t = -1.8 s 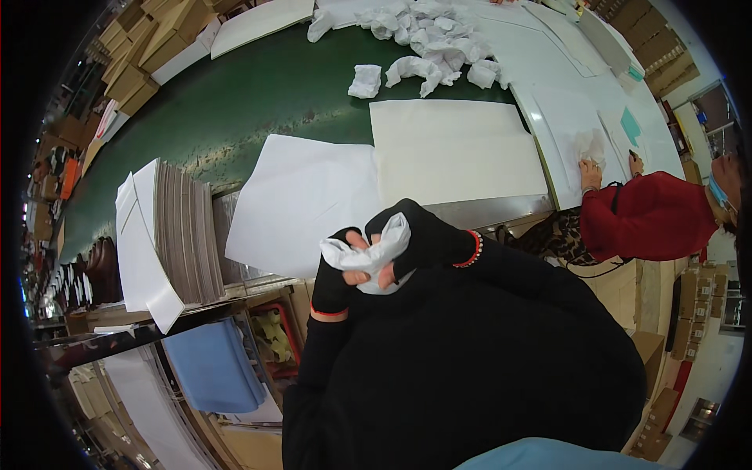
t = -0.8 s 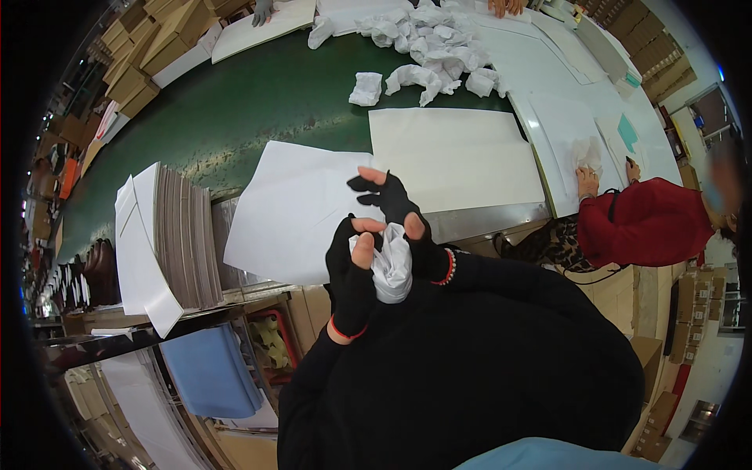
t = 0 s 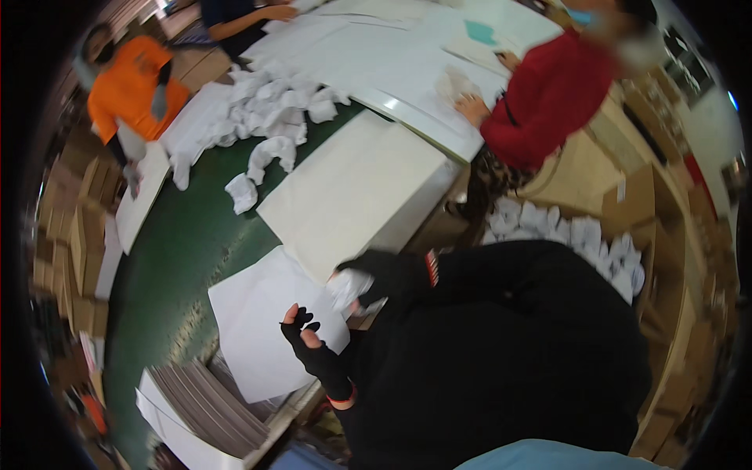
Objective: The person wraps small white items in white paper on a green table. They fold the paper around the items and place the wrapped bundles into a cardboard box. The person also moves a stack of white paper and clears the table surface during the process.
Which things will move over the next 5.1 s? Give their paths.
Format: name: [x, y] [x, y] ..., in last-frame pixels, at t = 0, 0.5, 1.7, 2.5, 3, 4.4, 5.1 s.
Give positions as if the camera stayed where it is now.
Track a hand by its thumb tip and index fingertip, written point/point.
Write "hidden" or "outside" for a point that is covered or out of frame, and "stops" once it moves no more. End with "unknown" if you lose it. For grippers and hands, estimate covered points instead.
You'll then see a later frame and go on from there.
white paper-wrapped bundle: [350, 289] [619, 276] hidden hidden hidden hidden hidden
cream filler paper: [350, 192] [350, 192] [342, 195] [280, 183] [268, 285] [244, 355] [261, 318]
white wrapping paper sheet: [264, 323] [264, 323] [273, 319] [240, 330] hidden [251, 321] [255, 294]
stack of white paper: [268, 327] [268, 327] [275, 322] [244, 332] [254, 346] stops
left hand: [301, 330]/[295, 306] [346, 295]/[341, 280] [287, 343]/[263, 340] [283, 319]/[265, 311] [241, 348]/[233, 343] [256, 365]/[235, 359] [245, 340]/[223, 339]
right hand: [355, 310]/[334, 271] [624, 276]/[627, 263] [379, 224]/[381, 217] [333, 177]/[335, 173] [345, 236]/[337, 221] [327, 355]/[306, 349] [322, 360]/[312, 353]

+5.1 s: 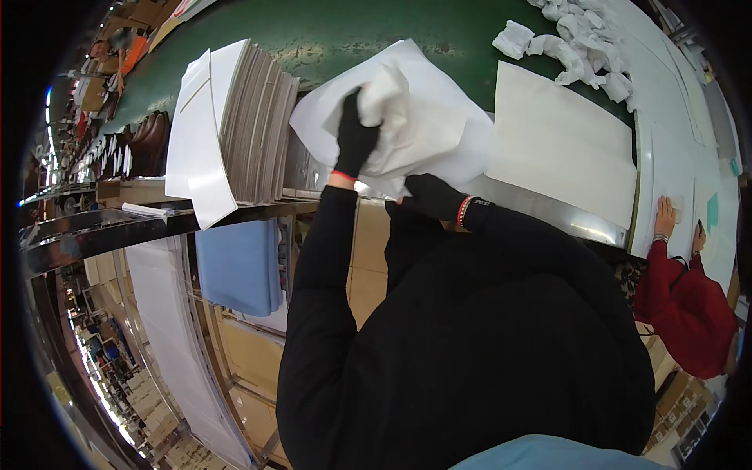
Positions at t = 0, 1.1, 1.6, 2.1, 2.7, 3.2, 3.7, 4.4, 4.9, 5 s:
cream filler paper: [399, 115] [419, 129] [412, 140] [410, 154] hidden hidden hidden hidden hidden hidden
white wrapping paper sheet: [435, 100] [398, 120] [406, 116] [404, 168] [409, 159] [411, 138] [436, 109] [457, 130] [485, 159] [480, 158]
left hand: [379, 115]/[362, 90] [398, 144]/[393, 122] [423, 187]/[425, 153] [410, 160]/[397, 162] [398, 156]/[389, 149] [409, 157]/[397, 132] [404, 123]/[403, 118] [448, 110]/[423, 67] [498, 182]/[479, 138] [489, 173]/[466, 137]
right hand: [405, 204]/[403, 188] [446, 189]/[447, 183] [447, 164]/[445, 153] [430, 202]/[420, 174] [418, 144]/[423, 130] [414, 114]/[417, 92] [414, 124]/[416, 123] [476, 174]/[472, 131] [487, 192]/[479, 157] [484, 195]/[479, 159]

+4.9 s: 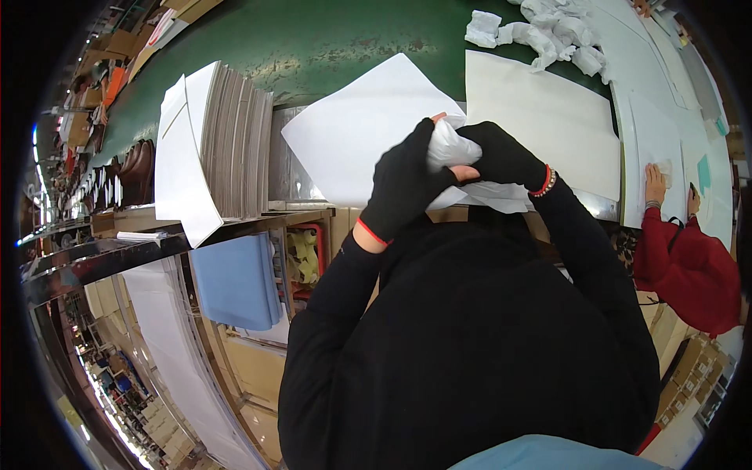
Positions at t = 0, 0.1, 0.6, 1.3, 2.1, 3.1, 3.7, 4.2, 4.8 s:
white wrapping paper sheet: [454, 147] [448, 146] [435, 160] [449, 128] [469, 178] [519, 207] [592, 401] hidden hidden
white wrapping paper sheet: [358, 132] [358, 132] [358, 132] [358, 132] [358, 132] [358, 132] [358, 132] [358, 132] [414, 131]
left hand: [468, 167]/[443, 127] [457, 160]/[430, 128] [392, 139]/[395, 134] [445, 150]/[426, 119] [421, 119]/[459, 133] [519, 185]/[503, 181] [524, 216]/[524, 207] [504, 193]/[498, 199] [462, 183]/[453, 197]
right hand: [460, 180]/[448, 146] [457, 182]/[448, 148] [480, 197]/[473, 163] [484, 141]/[474, 101] [537, 112]/[453, 116] [502, 235]/[511, 200] [578, 397]/[594, 393] [654, 284]/[659, 280] [532, 158]/[541, 154]

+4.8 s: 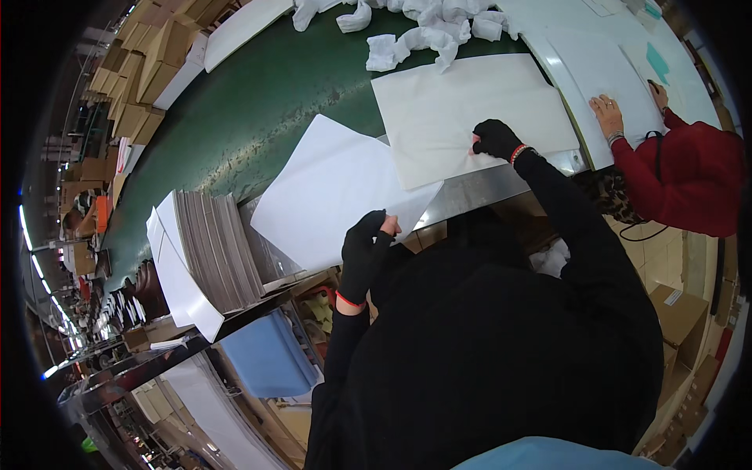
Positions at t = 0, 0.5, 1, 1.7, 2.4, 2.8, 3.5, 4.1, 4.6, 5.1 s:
cream filler paper: [468, 115] [428, 166] [317, 171] [302, 228] [335, 190] [338, 178] [342, 198] [334, 198] [330, 207] hidden
white wrapping paper sheet: [329, 194] [313, 199] [313, 199] [313, 189] [313, 182] [322, 182] [327, 200] [343, 201] [349, 208] [333, 201]
left hand: [390, 217]/[392, 231] [415, 172]/[411, 141] [256, 206]/[252, 199] [259, 228]/[229, 210] [341, 203]/[342, 187] [341, 200]/[342, 175] [351, 220]/[346, 209] [364, 228]/[335, 199] [356, 243]/[336, 213] [320, 197]/[310, 207]
right hand: [472, 152]/[479, 144] [441, 175]/[435, 167] [484, 136]/[484, 131] [369, 241]/[341, 167] [403, 216]/[388, 203] [387, 204]/[383, 197] [370, 200]/[362, 191] [370, 207]/[347, 200] [364, 218]/[345, 206] [333, 181]/[323, 174]

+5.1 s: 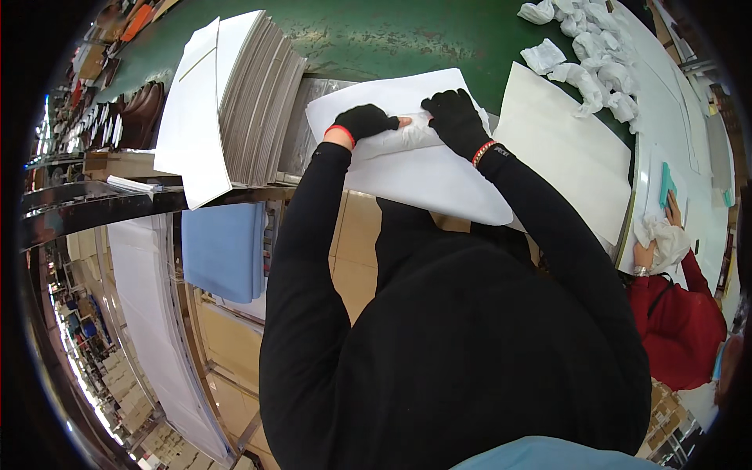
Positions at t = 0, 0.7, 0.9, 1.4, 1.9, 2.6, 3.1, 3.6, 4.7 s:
white wrapping paper sheet: [405, 135] [401, 111] [401, 128] [401, 116] [476, 114] [476, 166] [502, 184] [478, 172] [520, 182]
stack of white paper: [417, 170] [403, 151] [404, 116] [420, 132] [473, 150] stops
left hand: [407, 124]/[381, 125] [394, 130]/[391, 103] [401, 145]/[394, 119] [386, 109]/[378, 111] [453, 102]/[436, 51] [474, 126]/[472, 72] [528, 207]/[506, 117] [478, 179]/[454, 115] [518, 200]/[502, 156]
right hand: [430, 120]/[425, 106] [429, 175]/[425, 142] [446, 146]/[446, 115] [437, 149]/[438, 141] [474, 146]/[470, 110] [487, 211]/[481, 180] [503, 225]/[504, 201] [500, 220]/[510, 171] [551, 208]/[554, 151]

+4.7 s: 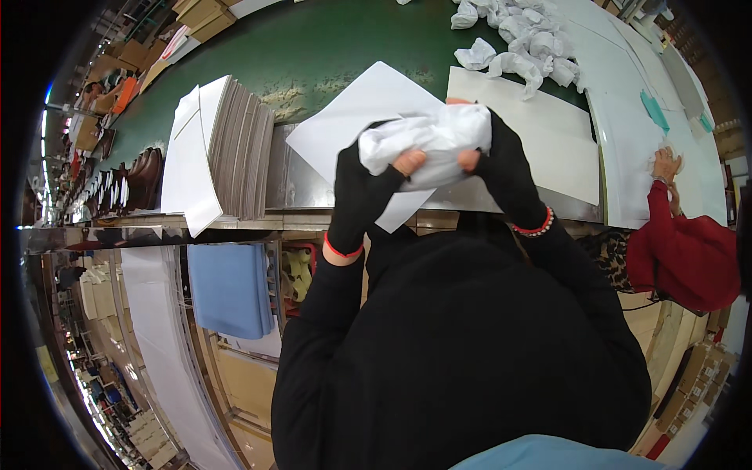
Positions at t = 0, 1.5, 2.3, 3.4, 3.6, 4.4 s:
white wrapping paper sheet: [425, 143] [408, 164] [487, 168] [423, 104] [432, 118] [557, 274]
stack of white paper: [364, 129] [364, 129] [380, 132] [370, 117] stops
left hand: [423, 155]/[407, 131] [393, 149]/[383, 129] [375, 209]/[360, 158] [408, 120]/[438, 91] [422, 128]/[451, 101] [562, 274]/[566, 259]
right hand: [456, 152]/[454, 111] [422, 139]/[402, 125] [475, 185]/[470, 151] [413, 110]/[430, 87] [424, 129]/[446, 112] [550, 289]/[576, 249]

